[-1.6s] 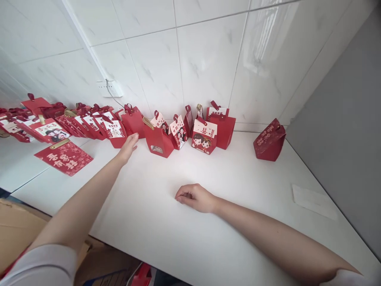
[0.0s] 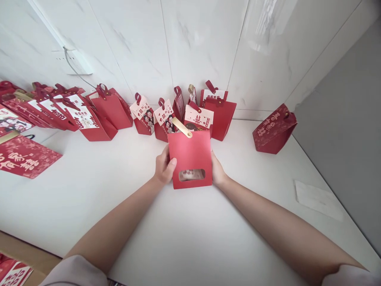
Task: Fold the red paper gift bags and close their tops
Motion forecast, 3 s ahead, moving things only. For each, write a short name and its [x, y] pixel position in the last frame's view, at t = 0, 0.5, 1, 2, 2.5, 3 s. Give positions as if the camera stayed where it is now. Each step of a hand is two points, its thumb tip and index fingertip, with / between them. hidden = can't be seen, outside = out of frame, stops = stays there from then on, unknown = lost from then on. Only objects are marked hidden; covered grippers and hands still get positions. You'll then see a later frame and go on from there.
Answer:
red gift bag with window and gold handle: [190, 160] [196, 154] [184, 155] [164, 165] [178, 152] [192, 155]
right hand: [209, 145]/[193, 148] [193, 157]/[188, 154] [197, 154]/[195, 156] [183, 174]/[179, 177] [190, 172]/[182, 182] [210, 146]/[205, 144]

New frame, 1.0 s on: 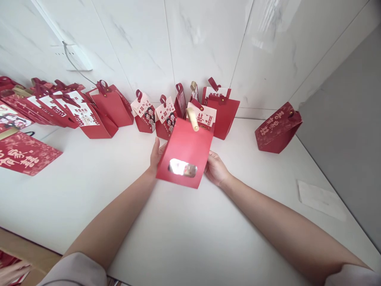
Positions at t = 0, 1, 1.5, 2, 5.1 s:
red gift bag with window and gold handle: [186, 153] [166, 163] [180, 150] [194, 153] [189, 150]
right hand: [199, 153]/[197, 154] [185, 173]/[181, 175] [191, 171]/[184, 180] [213, 145]/[207, 143] [186, 175]/[195, 138]

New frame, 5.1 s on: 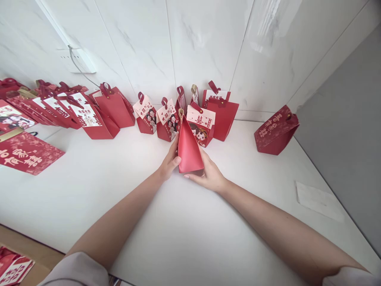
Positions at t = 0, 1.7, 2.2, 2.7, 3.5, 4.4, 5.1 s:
red gift bag with window and gold handle: [189, 151] [186, 141] [186, 151] [180, 147] stops
left hand: [180, 156]/[183, 136] [172, 146]/[180, 141] unknown
right hand: [186, 175]/[196, 139] [203, 151]/[204, 135] [193, 158]/[199, 135] [194, 156]/[191, 143] [194, 156]/[191, 145] [192, 159]/[192, 147] [193, 160]/[194, 144]

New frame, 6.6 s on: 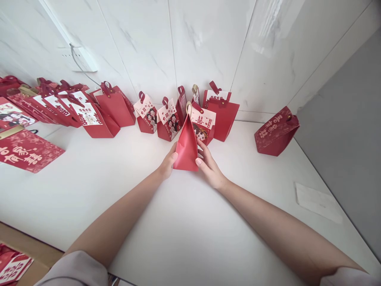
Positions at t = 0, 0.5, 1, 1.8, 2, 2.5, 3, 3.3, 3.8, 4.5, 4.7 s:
red gift bag with window and gold handle: [186, 148] [187, 147] [188, 148] [206, 170] [205, 168] [206, 166] [205, 166] [204, 166] [216, 174] stops
left hand: [178, 151]/[187, 141] [176, 148]/[186, 143] [174, 148]/[178, 138] [193, 172]/[197, 159] [192, 169]/[195, 158] [191, 166]/[194, 158] [191, 166]/[194, 158] [190, 162]/[195, 149] [206, 150]/[214, 140] [205, 151]/[208, 154] [204, 151]/[207, 155]
right hand: [196, 159]/[197, 139] [196, 159]/[205, 136] [202, 155]/[208, 138] [216, 154]/[201, 133] [230, 156]/[222, 157] [241, 149]/[241, 153] [236, 150]/[237, 154] [236, 158]/[238, 160] [235, 156]/[223, 156] [237, 154]/[216, 156] [237, 155]/[216, 156]

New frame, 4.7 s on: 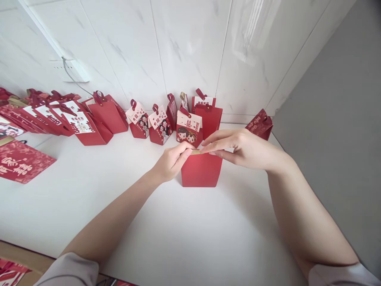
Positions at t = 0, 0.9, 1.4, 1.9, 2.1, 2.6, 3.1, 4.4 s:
red gift bag with window and gold handle: [201, 168] [201, 170] [200, 174] [199, 176] [199, 176] [198, 176] [198, 174] [187, 187]
left hand: [190, 152]/[194, 155] [197, 160]/[195, 157] [196, 160]/[198, 164] [195, 160]/[195, 165] [195, 162]/[194, 164] [195, 160]/[194, 165] [190, 159]/[194, 160] [187, 167]/[191, 145]
right hand: [215, 153]/[198, 154] [207, 162]/[203, 157] [206, 161]/[206, 165] [211, 161]/[202, 164] [212, 162]/[203, 164] [204, 160]/[205, 165] [208, 160]/[200, 160] [206, 177]/[198, 175]

